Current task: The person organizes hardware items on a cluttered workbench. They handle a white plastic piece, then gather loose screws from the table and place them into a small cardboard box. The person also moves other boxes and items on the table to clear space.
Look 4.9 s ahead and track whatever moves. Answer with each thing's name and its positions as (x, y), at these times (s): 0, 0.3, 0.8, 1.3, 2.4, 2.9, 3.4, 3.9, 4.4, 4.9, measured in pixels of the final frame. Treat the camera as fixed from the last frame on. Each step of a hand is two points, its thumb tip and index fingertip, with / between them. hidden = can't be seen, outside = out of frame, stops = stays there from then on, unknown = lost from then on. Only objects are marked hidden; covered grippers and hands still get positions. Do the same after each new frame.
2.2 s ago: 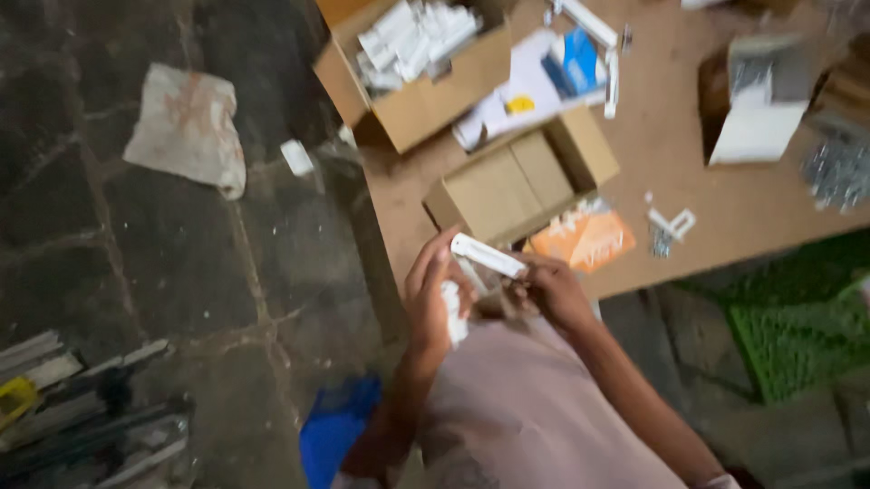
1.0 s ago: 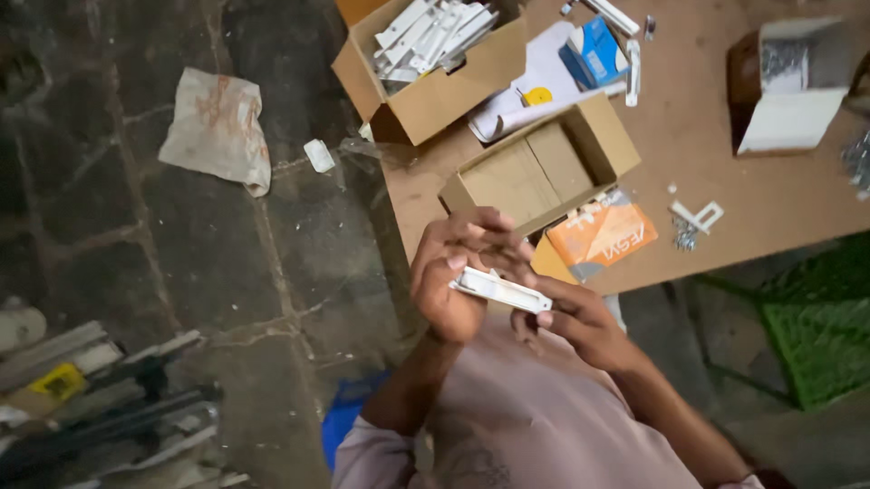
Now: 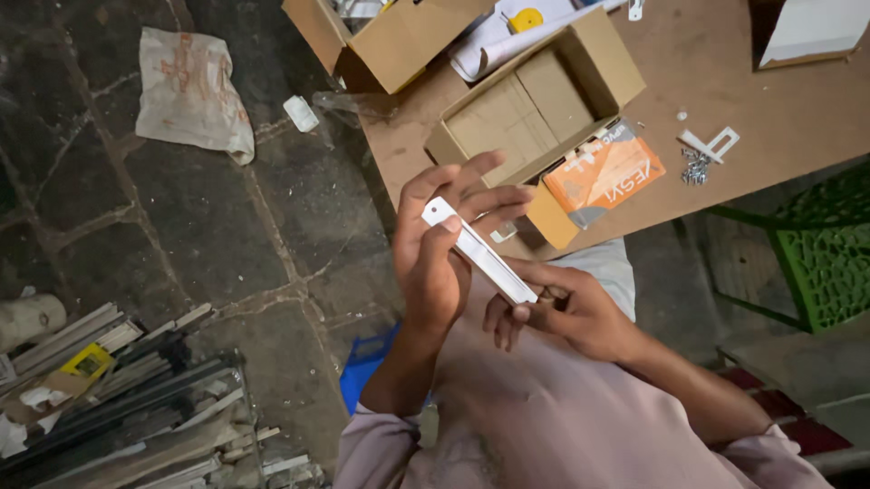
white plastic window latch: (478, 253) (488, 248) (603, 208) (648, 259) (754, 238) (800, 331) (735, 324) (715, 325) (747, 340) (720, 353)
left hand: (455, 219)/(451, 166) (473, 215)/(478, 161) (635, 142)/(676, 105) (707, 215)/(764, 196) outside outside outside outside outside outside
right hand: (516, 311)/(484, 261) (525, 311)/(489, 258) (593, 284)/(558, 257) (603, 324)/(583, 273) (643, 294)/(722, 305) (653, 370)/(729, 382) (630, 364)/(613, 387) (603, 360)/(638, 378) (619, 383)/(630, 408) (606, 390)/(651, 404)

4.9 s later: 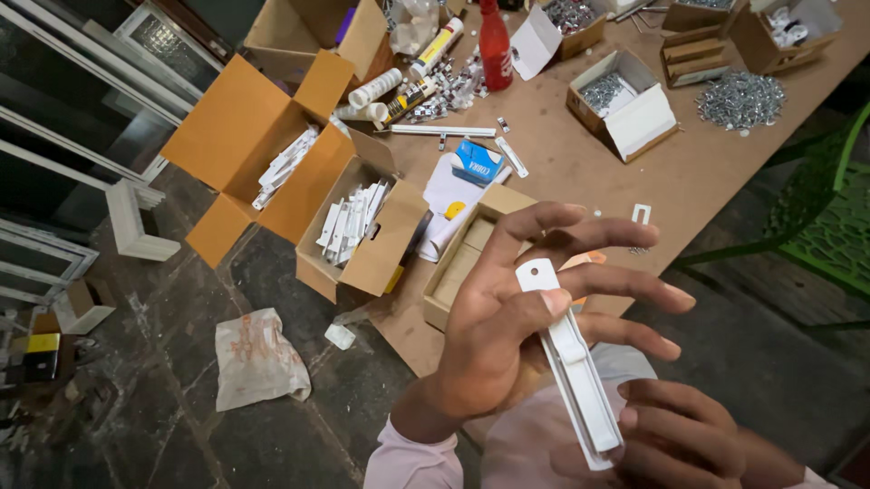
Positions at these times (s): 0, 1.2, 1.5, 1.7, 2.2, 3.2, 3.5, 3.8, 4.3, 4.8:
white plastic window latch: (570, 363) (562, 367) (567, 373) (564, 376) (575, 378) (576, 352) (493, 323) (418, 310) hidden hidden
white plastic window latch: (511, 156) (511, 156) (511, 156) (511, 156) (511, 156) (511, 156) (511, 156) (511, 156) (511, 156) (471, 134)
left hand: (553, 286)/(579, 208) (564, 291)/(585, 233) (567, 298)/(590, 242) (573, 304)/(604, 250) (588, 313)/(622, 260) (546, 304)/(568, 246) (475, 303)/(467, 276) (398, 300)/(381, 286) (386, 249)/(376, 246) (387, 250)/(381, 241)
right hand: (593, 441)/(617, 435) (579, 448)/(612, 441) (585, 451)/(617, 449) (584, 435)/(602, 451) (564, 440)/(600, 448) (593, 445)/(584, 428) (535, 363)/(536, 341) (526, 366)/(524, 359) (554, 264)/(559, 261) (563, 182)/(571, 173)

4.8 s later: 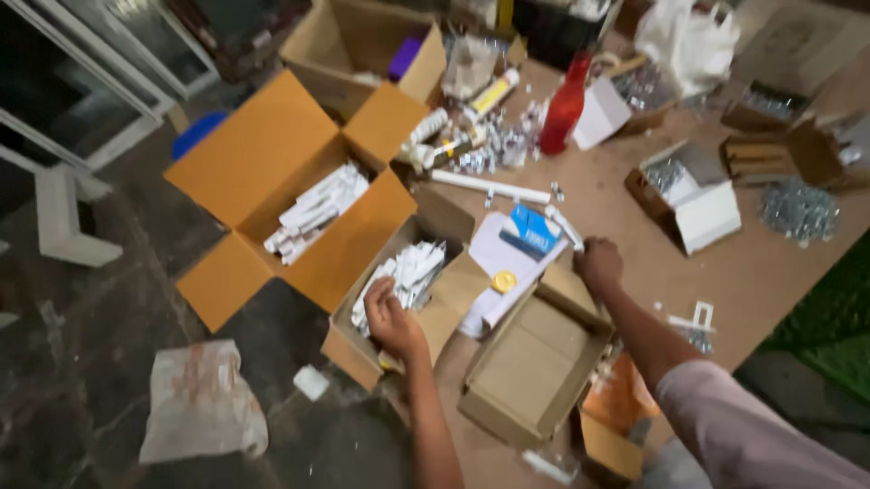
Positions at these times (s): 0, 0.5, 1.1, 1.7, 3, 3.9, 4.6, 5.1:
white plastic window latch: (565, 227) (554, 268) outside outside hidden hidden hidden hidden
left hand: (392, 297)/(387, 286) (435, 296)/(405, 280) (605, 418)/(592, 368) (567, 418)/(567, 385) outside/(561, 476) outside outside outside
right hand: (577, 254)/(585, 247) (563, 275)/(576, 269) (601, 483)/(644, 481) outside (626, 469)/(627, 451) outside outside outside

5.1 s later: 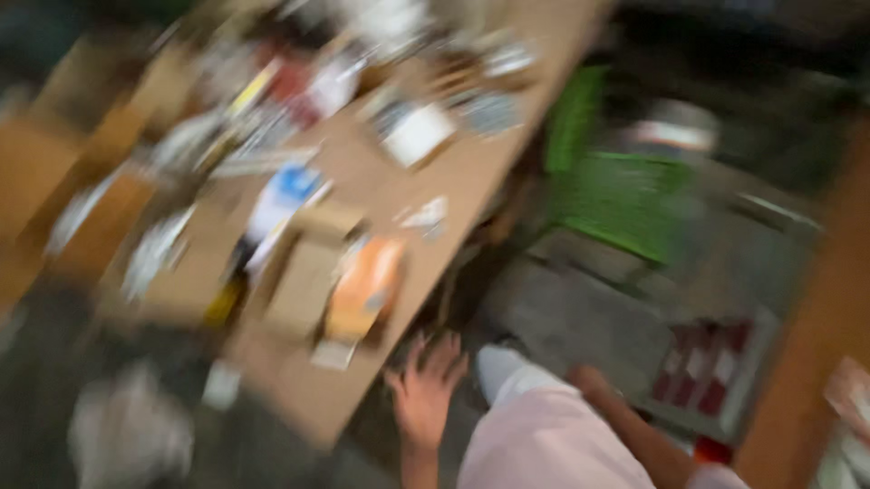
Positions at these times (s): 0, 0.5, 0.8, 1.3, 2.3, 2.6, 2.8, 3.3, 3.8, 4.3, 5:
green plastic chair: (612, 183) (612, 183) (612, 183) (612, 183) (646, 151) (662, 159) (646, 129) stops
small screw box with white lid: (405, 125) (405, 125) (405, 125) (405, 125) (405, 125) (405, 125) (405, 125) (423, 112) (408, 136) stops
small cardboard box of white rollers: (506, 60) (506, 60) (506, 60) (506, 60) (506, 60) (506, 60) (506, 60) (505, 62) (533, 33) (543, 41) (543, 41)
pile of loose silver screws: (489, 113) (489, 113) (489, 113) (489, 113) (489, 113) (489, 113) (489, 113) (489, 113) (489, 113) (493, 93) (493, 115)
left hand: (386, 375)/(422, 336) (319, 345)/(371, 280) (330, 311)/(382, 251) (461, 177)/(495, 136) (516, 248)/(518, 250) (508, 243)/(506, 245) (503, 200)/(486, 197) (472, 150)/(461, 137) (474, 146)/(451, 145) (500, 147)/(479, 131) (500, 148)/(483, 140)
right hand: (557, 376)/(566, 374) (484, 359)/(491, 308) (444, 326)/(454, 268) (539, 188)/(538, 197) (586, 160)/(587, 162) (598, 178)/(606, 173) (576, 174)/(579, 159) (517, 93)/(513, 87) (545, 54)/(540, 36) (517, 132)/(497, 110) (512, 137)/(496, 127)

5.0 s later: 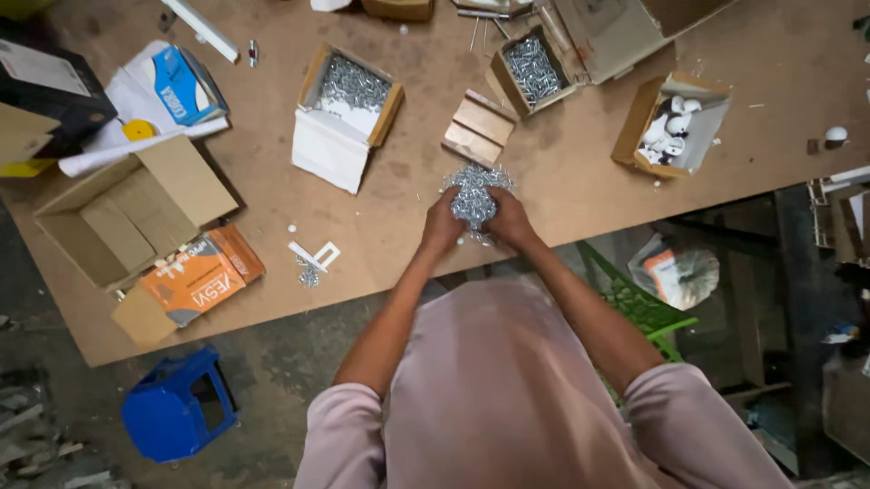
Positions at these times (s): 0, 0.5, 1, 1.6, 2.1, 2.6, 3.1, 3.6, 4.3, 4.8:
small screw box with white lid: (347, 113) (347, 113) (347, 113) (347, 113) (347, 113) (347, 113) (347, 113) (347, 113) (336, 128) (303, 157)
grooved wooden block: (478, 129) (478, 129) (478, 129) (478, 129) (478, 129) (478, 129) (478, 129) (478, 129) (475, 139) (568, 189)
pile of loose silver screws: (474, 198) (473, 194) (472, 198) (466, 196) (457, 196) (463, 193) (465, 198) (452, 207) (447, 215) (447, 215)
left hand: (462, 220)/(458, 188) (459, 218)/(450, 194) (417, 224)/(417, 209) (472, 232)/(433, 199) (444, 232)/(444, 209) (455, 227)/(438, 191) (459, 226)/(459, 192) (420, 239)/(427, 212) (371, 157)/(376, 155) (300, 198)/(278, 182)
right hand: (483, 225)/(485, 191) (491, 217)/(485, 193) (503, 248)/(527, 196) (475, 221)/(487, 195) (484, 215)/(484, 190) (474, 226)/(490, 171) (482, 220)/(471, 189) (481, 206)/(471, 185) (476, 172)/(485, 167) (555, 220)/(561, 212)

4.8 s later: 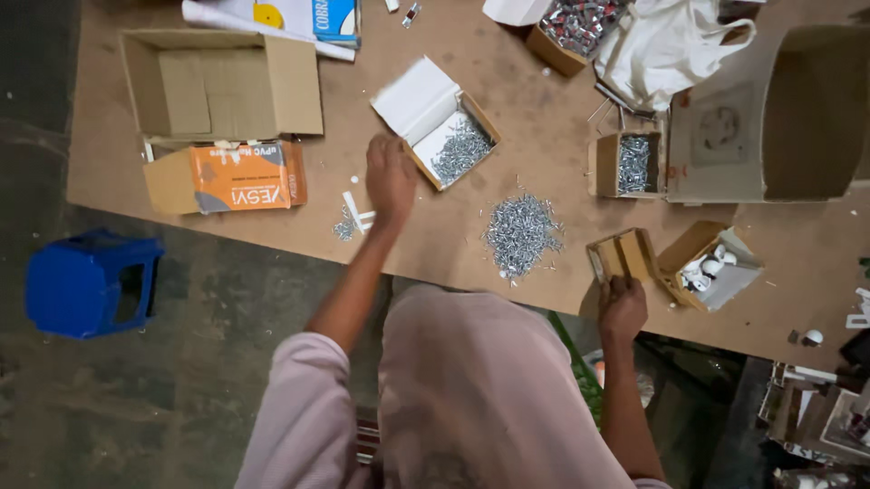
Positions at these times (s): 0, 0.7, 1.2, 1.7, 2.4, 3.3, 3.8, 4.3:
small screw box with white lid: (438, 125) (436, 121) (449, 133) (451, 155) (446, 149) stops
left hand: (408, 158)/(399, 135) (423, 167)/(410, 165) (423, 178)/(423, 183) (416, 194)/(413, 190) (447, 187)/(448, 158) (452, 179)/(451, 172) (463, 208)/(466, 196) (494, 241)/(501, 213)
right hand: (604, 282)/(612, 277) (487, 144)/(504, 120) (489, 170)/(499, 169) (496, 188)/(502, 195) (549, 202)/(551, 195) (533, 260)/(558, 214) (566, 249)/(569, 239) (531, 244)/(548, 209)

